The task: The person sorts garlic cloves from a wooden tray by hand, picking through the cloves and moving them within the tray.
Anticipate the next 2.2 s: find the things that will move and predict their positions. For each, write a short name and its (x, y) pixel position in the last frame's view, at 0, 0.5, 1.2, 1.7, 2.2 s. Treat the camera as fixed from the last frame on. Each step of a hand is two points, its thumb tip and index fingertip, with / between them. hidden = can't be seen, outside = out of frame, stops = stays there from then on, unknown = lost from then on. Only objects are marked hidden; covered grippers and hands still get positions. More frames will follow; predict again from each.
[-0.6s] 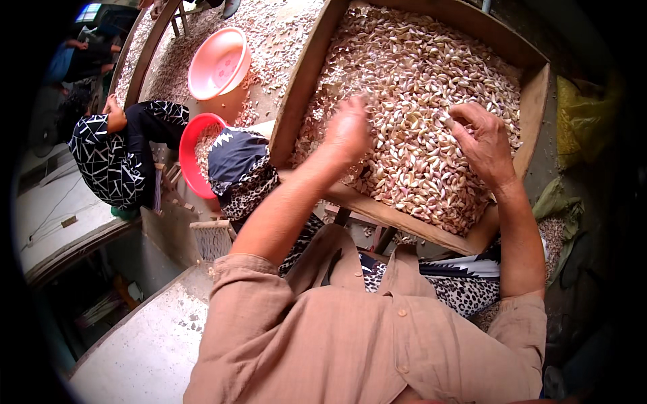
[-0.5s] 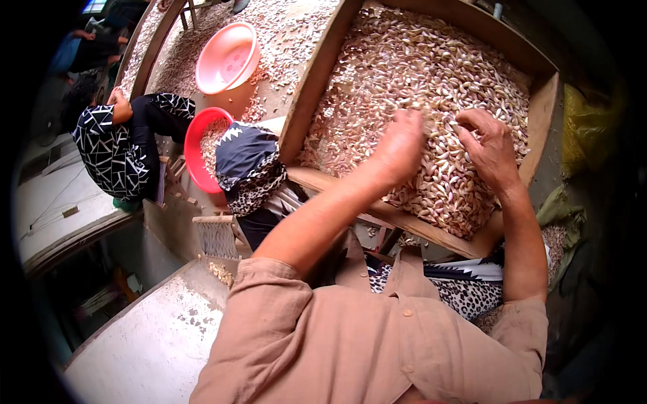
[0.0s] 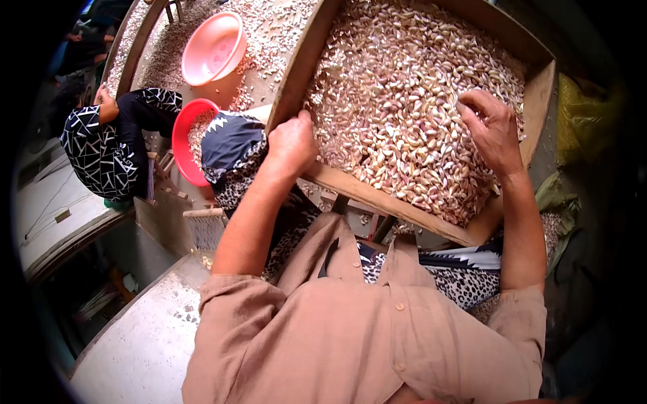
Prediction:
pale garlic clove: hidden hidden (452, 113) (419, 117) (428, 119)
left hand: (311, 136)/(305, 124) (371, 104)/(369, 97) (378, 92)/(380, 86) (414, 114)/(415, 111) (420, 118)/(425, 116)
right hand: (465, 105)/(466, 101) (461, 108)/(462, 105) (458, 115)/(457, 108) (430, 127)/(424, 121) (443, 123)/(440, 119)

